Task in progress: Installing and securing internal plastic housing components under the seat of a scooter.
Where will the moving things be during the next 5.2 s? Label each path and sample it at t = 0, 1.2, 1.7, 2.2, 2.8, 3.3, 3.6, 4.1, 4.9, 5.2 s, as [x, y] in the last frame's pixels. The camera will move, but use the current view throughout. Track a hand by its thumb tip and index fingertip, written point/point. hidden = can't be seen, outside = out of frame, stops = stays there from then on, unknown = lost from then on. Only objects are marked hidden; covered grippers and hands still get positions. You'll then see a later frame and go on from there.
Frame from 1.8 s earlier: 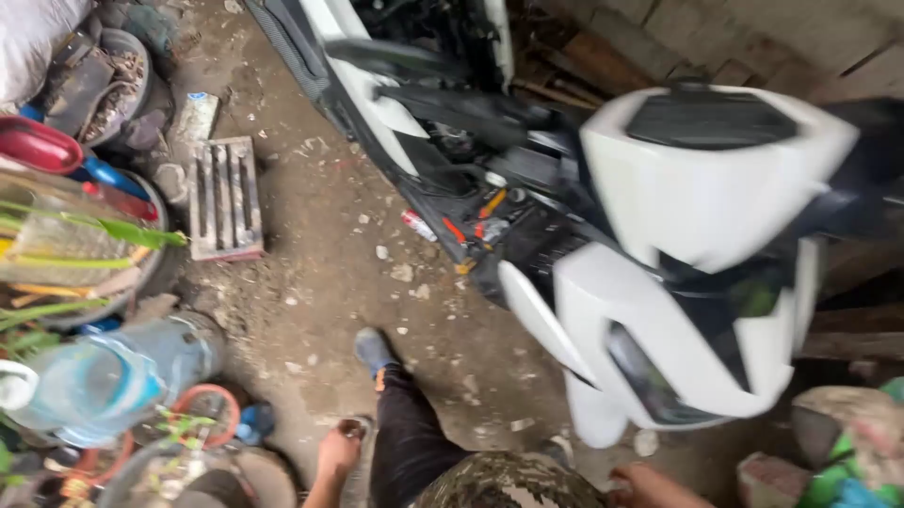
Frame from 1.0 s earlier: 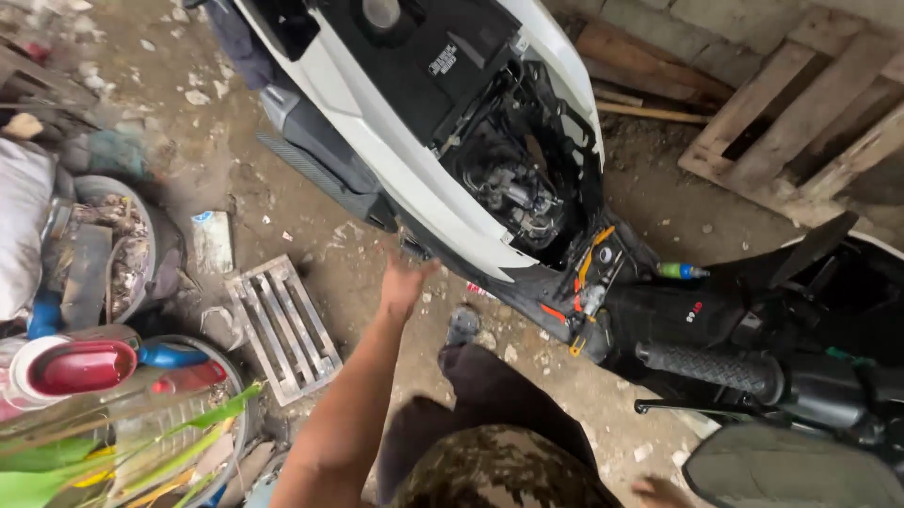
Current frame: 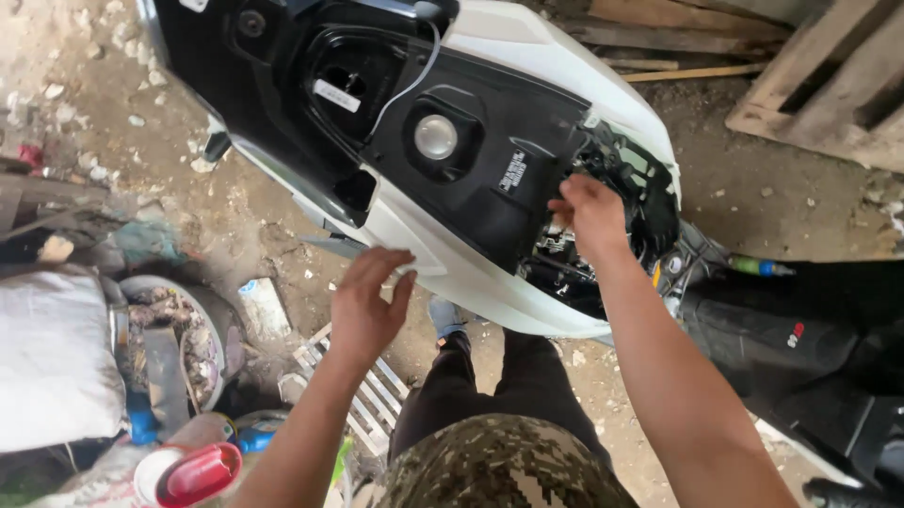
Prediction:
thin gray cable: [411, 85] [401, 32] [411, 81] [390, 85] [446, 86] [479, 42] [475, 24] [446, 17] [392, 31] [430, 32]
left hand: [410, 272]/[416, 259] [381, 65]/[381, 46] [374, 141]/[385, 92] [338, 148]/[342, 128] [394, 151]/[410, 138] [413, 32]/[438, 39] [436, 20]/[448, 27] outside [325, 5]/outside [271, 66]/[277, 56]
right hand: [567, 184]/[572, 179] [565, 183]/[572, 184] [595, 220]/[593, 215] [613, 256]/[608, 253] [607, 246]/[603, 244] [577, 166]/[571, 153] [477, 53]/[477, 9] [462, 21]/[457, 12] [454, 34]/[463, 36] [435, 27]/[439, 31]

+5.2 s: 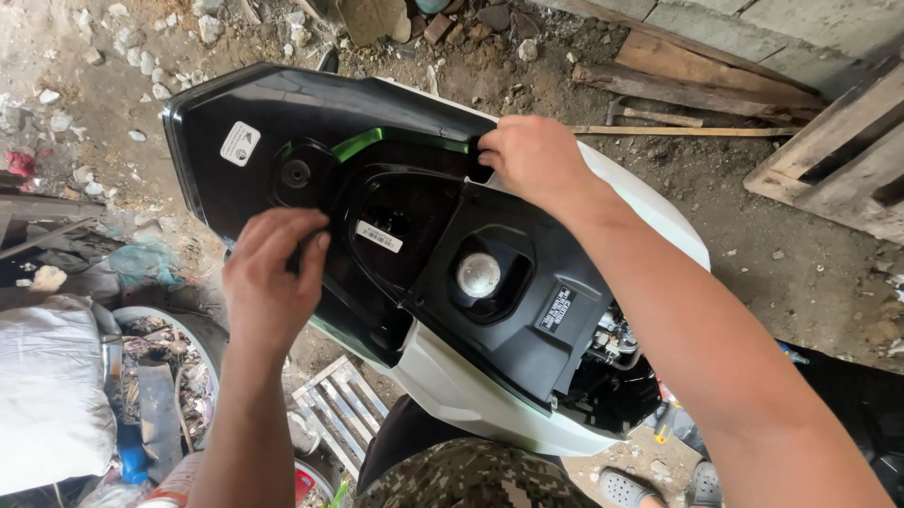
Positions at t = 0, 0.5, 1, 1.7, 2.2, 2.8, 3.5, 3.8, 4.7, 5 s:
thin gray cable: [477, 152] [495, 158] [477, 146] [479, 152] [490, 171] hidden hidden hidden hidden hidden
left hand: [320, 231]/[326, 221] [334, 246]/[341, 242] [332, 244]/[341, 241] [304, 245]/[300, 231] [474, 158]/[471, 155] [455, 156]/[462, 160] [453, 127]/[470, 118] [553, 335]/[548, 345] unknown
right hand: [484, 153]/[487, 154] [527, 174]/[503, 149] [497, 173]/[488, 167] [490, 171]/[498, 172] [500, 176]/[493, 169] [581, 268]/[573, 258] [624, 335]/[617, 326] [633, 351]/[627, 341] [635, 332]/[628, 320] [645, 347]/[642, 333]

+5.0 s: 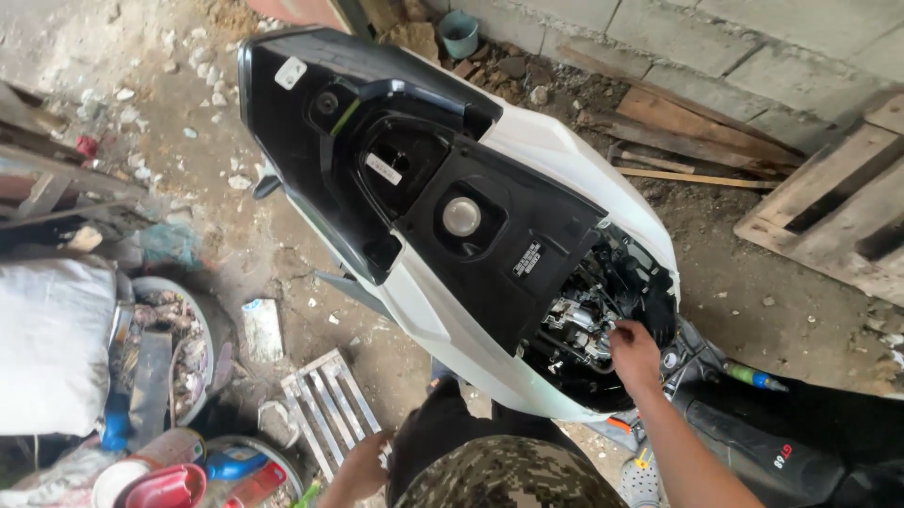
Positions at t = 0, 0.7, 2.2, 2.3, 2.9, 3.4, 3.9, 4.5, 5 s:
thin gray cable: hidden hidden [492, 110] [499, 87] [512, 93] [546, 97] [532, 88] [521, 118] [494, 121]
left hand: [400, 467]/[394, 438] [497, 112]/[501, 114] [481, 104]/[481, 74] [487, 91]/[486, 62] [501, 75]/[501, 65] [448, 115]/[425, 55] [479, 135]/[434, 78] [479, 131]/[454, 90] [467, 103]/[470, 81]
right hand: [613, 333]/[613, 324] [607, 410]/[601, 408] [633, 317]/[630, 309] [614, 296]/[609, 286] [500, 113]/[497, 106] [560, 109]/[540, 112] [558, 122]/[549, 119] [559, 149]/[549, 138] [615, 240]/[611, 228]

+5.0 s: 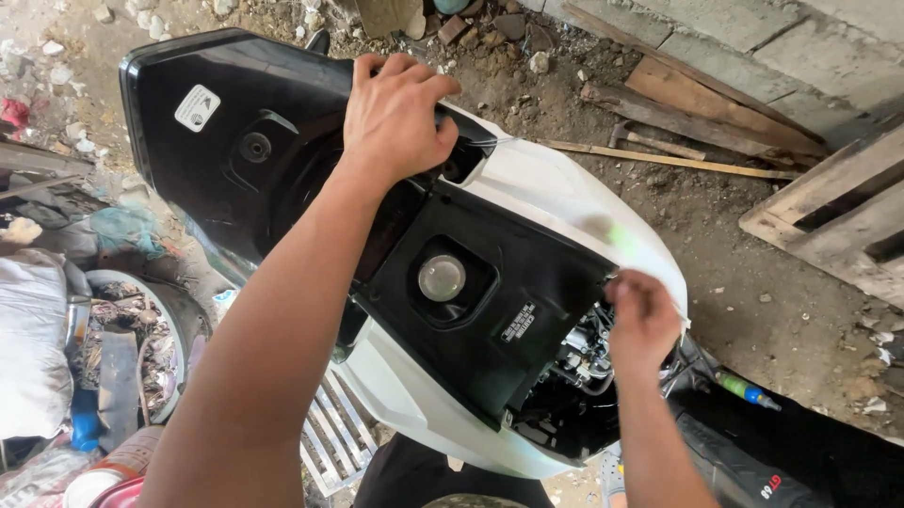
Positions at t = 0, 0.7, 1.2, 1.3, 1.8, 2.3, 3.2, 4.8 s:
thin gray cable: [484, 143] hidden hidden hidden hidden hidden [508, 142] hidden
glossy black tail cover with white sticker: [256, 152] [256, 152] [256, 152] [256, 152] [256, 152] [256, 152] [267, 149] [259, 186]
left hand: [450, 121]/[454, 88] [421, 473]/[417, 457] unknown
right hand: [624, 287]/[620, 273] [582, 389]/[586, 371] [604, 429]/[601, 417] [615, 441]/[613, 426] [625, 452]/[618, 439] [596, 240]/[596, 222] [553, 157]/[544, 142] unknown

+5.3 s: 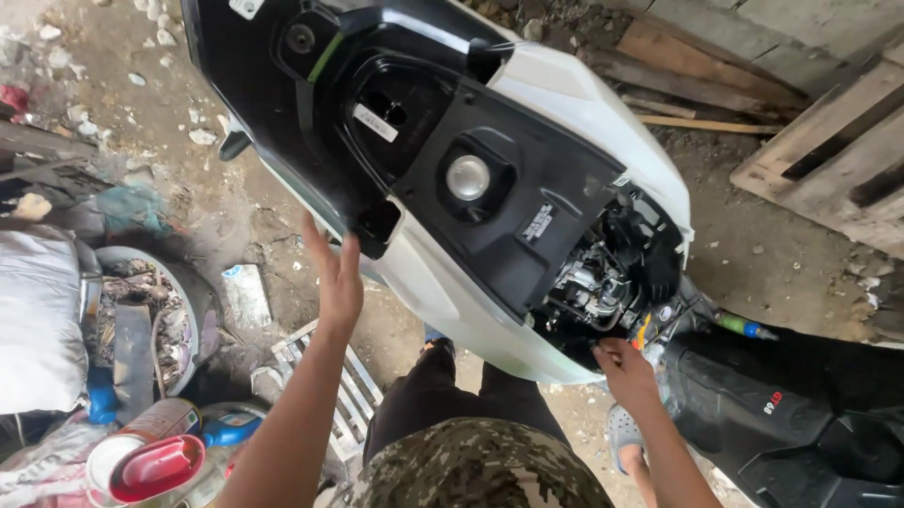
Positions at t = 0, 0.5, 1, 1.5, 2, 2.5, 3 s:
black plastic fuel tank cover panel: [504, 203] [504, 203] [504, 203] [509, 205] [514, 203] [818, 296] [650, 409]
left hand: [349, 235]/[308, 219] [392, 410]/[373, 422] [467, 423]/[479, 408] [551, 404]/[545, 380] [488, 345]/[484, 327] [462, 288]/[467, 269] [617, 393]/[600, 353]
right hand: [590, 345]/[599, 341] [626, 327]/[621, 325] [604, 402]/[604, 407] [577, 241]/[579, 240] [589, 233]/[585, 232] [765, 326]/[760, 320] [646, 417]/[642, 408]

